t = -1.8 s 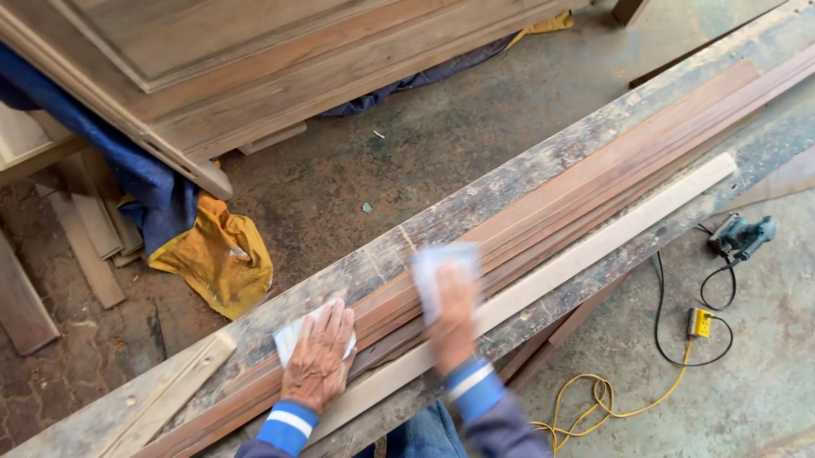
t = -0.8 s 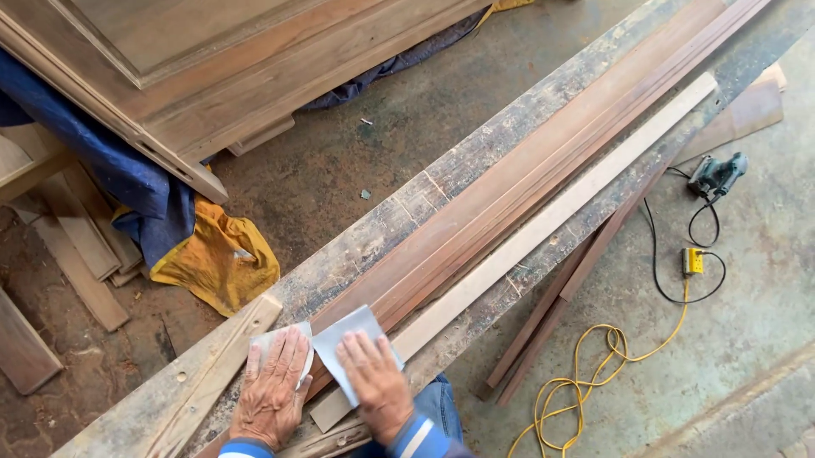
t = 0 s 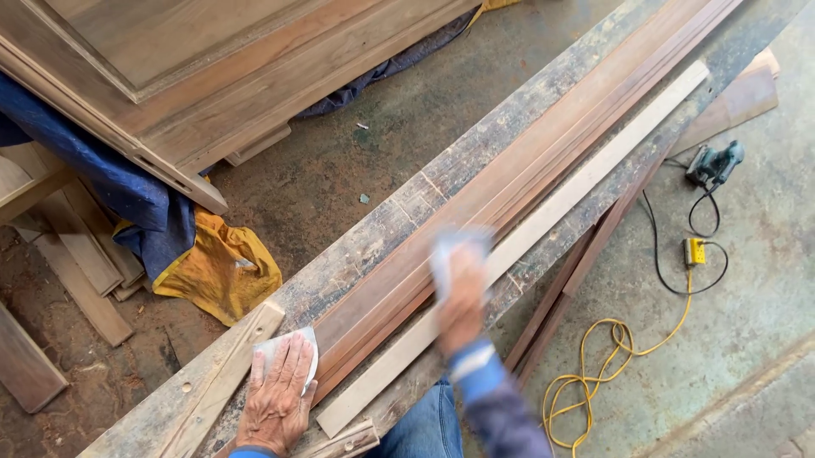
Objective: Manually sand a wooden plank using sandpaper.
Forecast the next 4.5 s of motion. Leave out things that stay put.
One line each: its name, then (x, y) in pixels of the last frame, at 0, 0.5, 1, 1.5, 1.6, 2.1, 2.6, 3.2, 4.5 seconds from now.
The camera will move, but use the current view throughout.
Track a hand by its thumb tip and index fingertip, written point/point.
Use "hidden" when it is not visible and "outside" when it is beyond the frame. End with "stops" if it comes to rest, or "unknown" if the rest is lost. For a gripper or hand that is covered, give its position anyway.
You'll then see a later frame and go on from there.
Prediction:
long reddish-brown moulded wooden plank: (509, 210) (517, 210) (521, 213) (519, 209) (517, 211) (510, 215) (516, 208) (511, 208) (490, 216)
folded whitish sandpaper piece: (285, 360) (288, 360) (287, 358) (288, 347) (287, 351) (280, 359) (274, 362) (270, 365) (195, 387)
pale blue-grey sandpaper sheet: (461, 261) (439, 301) (426, 316) (375, 344) (402, 307) (435, 264) (497, 215) (516, 216) (311, 367)
left hand: (312, 382)/(306, 342) (315, 381)/(309, 341) (314, 382)/(309, 343) (316, 376)/(310, 336) (317, 376)/(310, 336) (308, 387)/(300, 350) (300, 388)/(295, 354) (298, 386)/(290, 359) (224, 395)/(198, 365)
right hand: (449, 281)/(452, 255) (440, 307)/(443, 274) (429, 319)/(432, 285) (393, 349)/(376, 320) (417, 323)/(398, 298) (443, 288)/(432, 268) (486, 239)/(479, 226) (504, 240)/(504, 215) (349, 377)/(311, 354)

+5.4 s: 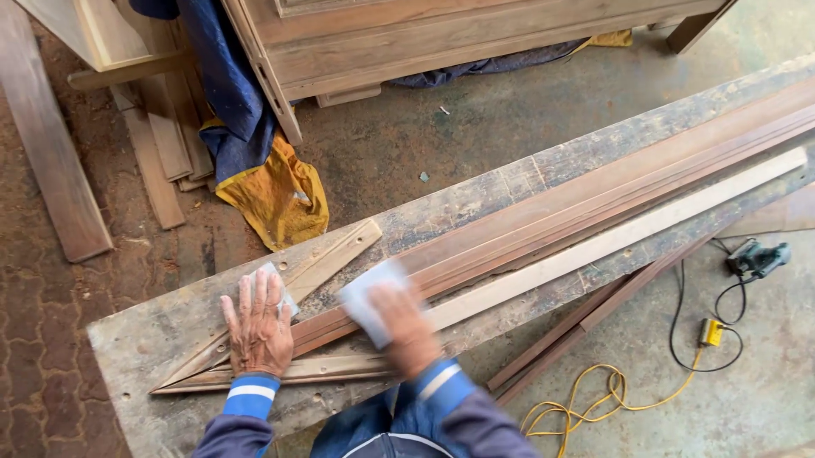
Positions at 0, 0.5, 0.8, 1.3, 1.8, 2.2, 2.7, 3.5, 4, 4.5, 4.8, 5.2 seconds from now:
long reddish-brown moulded wooden plank: (567, 225) (567, 222) (574, 217) (586, 195) (560, 219) (557, 223) (552, 227) (556, 228) (537, 248) (525, 251) (542, 241) (543, 241)
folded whitish sandpaper piece: (271, 293) (271, 295) (363, 284) (422, 264) (273, 349) (281, 338) (287, 340) (289, 336) (306, 343) stops
pale blue-grey sandpaper sheet: (378, 300) (428, 276) (583, 202) (579, 197) (585, 207) (424, 274) (431, 278) (386, 305) (388, 327) (454, 278) (467, 264) (402, 309)
left hand: (289, 308)/(275, 274) (283, 312)/(270, 278) (373, 305)/(367, 268) (434, 285)/(441, 251) (289, 371)/(306, 333) (308, 367)/(305, 318) (313, 369)/(310, 322) (313, 367)/(312, 316) (311, 362)/(323, 317) (316, 361)/(324, 323) (305, 357)/(316, 323) (309, 350)/(324, 318)
right hand: (401, 330)/(376, 295) (441, 299)/(427, 269) (566, 216)/(572, 195) (562, 214)/(568, 192) (557, 233)/(561, 209) (430, 294)/(414, 266) (439, 302)/(424, 274) (410, 316)/(398, 283) (417, 335)/(402, 301) (438, 306)/(436, 274) (453, 291)/(442, 265) (418, 332)/(400, 300)

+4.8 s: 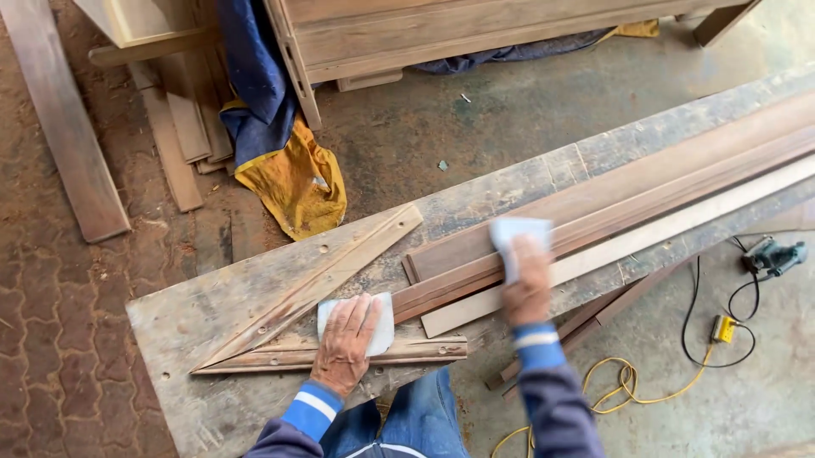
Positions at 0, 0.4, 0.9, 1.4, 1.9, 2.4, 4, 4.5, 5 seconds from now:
long reddish-brown moulded wooden plank: (611, 220) (611, 222) (636, 228) (630, 234) (630, 230) (550, 268) hidden hidden hidden
folded whitish sandpaper piece: (355, 323) (359, 325) (329, 360) (329, 358) (219, 386) (202, 404) hidden hidden hidden
pale blue-grey sandpaper sheet: (521, 246) (457, 288) (444, 313) (460, 288) (409, 320) (524, 263) hidden hidden (414, 390)
worn grey folded sandpaper: hidden hidden hidden hidden hidden hidden (317, 306) (318, 284) (305, 335)
left hand: (363, 334)/(377, 300) (364, 328)/(381, 296) (337, 372)/(355, 336) (337, 375)/(357, 336) (234, 397)/(248, 362) (209, 420)/(224, 375) unknown
right hand: (505, 272)/(496, 246) (472, 312)/(457, 279) (470, 332)/(454, 296) (470, 309)/(462, 286) (410, 350)/(400, 310) (520, 278)/(520, 255) (347, 322)/(340, 316) (336, 289)/(331, 286) (314, 321)/(322, 321)

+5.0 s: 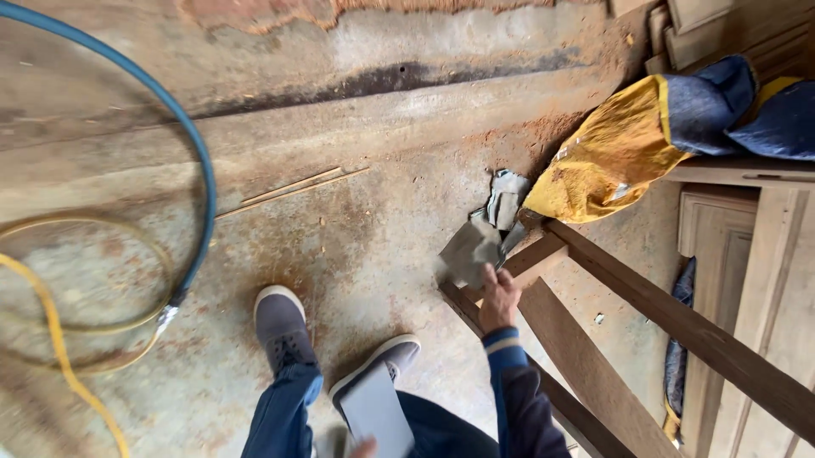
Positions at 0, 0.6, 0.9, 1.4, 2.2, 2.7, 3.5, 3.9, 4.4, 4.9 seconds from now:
pale blue-grey sandpaper sheet: (377, 415) outside hidden hidden outside outside outside outside outside outside
worn grey folded sandpaper: (470, 251) hidden hidden hidden outside outside outside outside outside outside

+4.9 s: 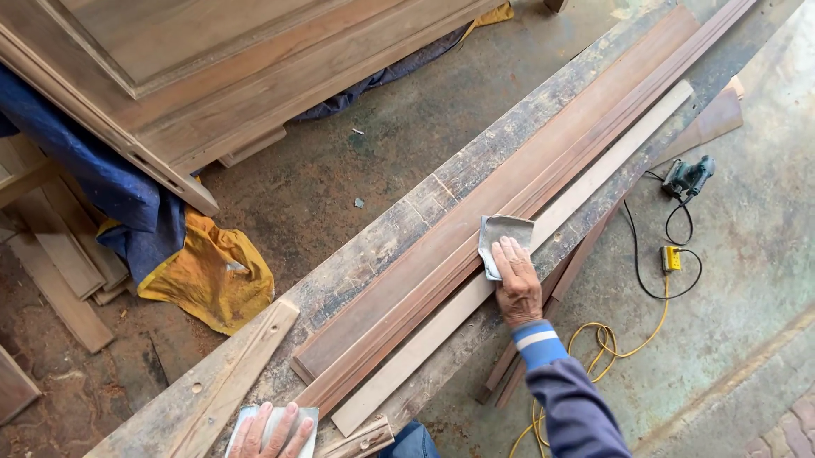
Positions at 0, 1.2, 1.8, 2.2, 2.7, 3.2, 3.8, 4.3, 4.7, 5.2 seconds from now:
long reddish-brown moulded wooden plank: (490, 238) (486, 247) (470, 255) (442, 288) (425, 303) (456, 283) (454, 277) (454, 271) (466, 268) (458, 261)
pale blue-grey sandpaper sheet: (273, 434) (284, 439) (284, 426) (272, 451) outside outside outside outside outside outside
worn grey folded sandpaper: (504, 244) (489, 253) (350, 354) (335, 370) (346, 345) (420, 289) (354, 357) (299, 410) (366, 380) (463, 297)
left hand: (298, 439)/(306, 419) (302, 448)/(314, 416) (295, 442)/(318, 403) outside/(297, 428) outside outside outside outside outside outside
right hand: (470, 276)/(475, 257) (459, 278)/(462, 263) (379, 347)/(368, 333) (358, 381)/(342, 362) (355, 363)/(345, 349) (407, 312)/(405, 298) (361, 377)/(356, 357) (320, 402)/(315, 384) (363, 381)/(367, 364) (449, 328)/(452, 311)

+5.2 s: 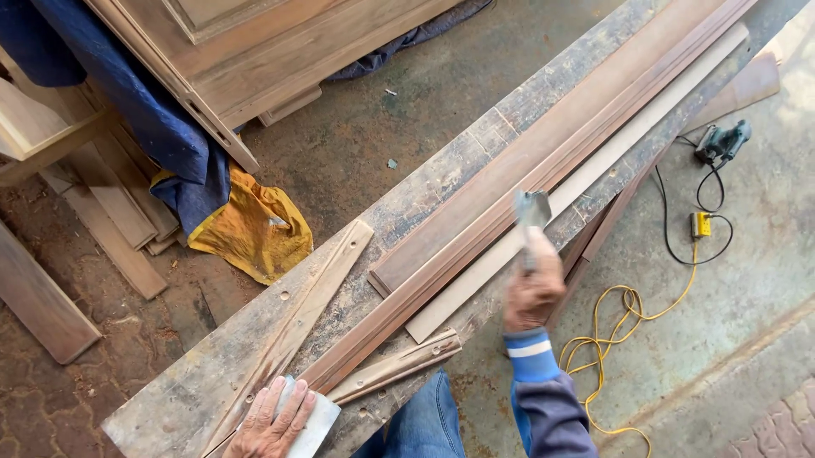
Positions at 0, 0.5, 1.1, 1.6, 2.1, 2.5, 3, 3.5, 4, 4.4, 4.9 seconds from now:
long reddish-brown moulded wooden plank: (528, 187) (530, 192) (527, 203) (528, 204) (523, 212) (515, 224) (518, 225) (516, 224) (511, 222) (513, 217) (518, 209)
pale blue-grey sandpaper sheet: (299, 417) (289, 419) (342, 374) stops
worn grey folded sandpaper: (531, 223) (499, 226) (440, 284) (467, 263) (478, 261) (467, 271) (492, 251) (492, 259) (469, 255) (510, 221) (493, 226)
left hand: (296, 422)/(310, 393) (288, 434)/(298, 390) (354, 382)/(337, 351) (359, 378)/(341, 345) (362, 375)/(341, 346) stops
right hand: (517, 252)/(520, 237) (494, 253)/(485, 234) (470, 284)/(450, 273) (490, 272)/(471, 262) (486, 283)/(467, 275) (485, 290)/(463, 284) (494, 273)/(473, 266) (498, 280)/(476, 272) (482, 277)/(458, 269) (503, 249)/(488, 237) (489, 257)/(478, 239)

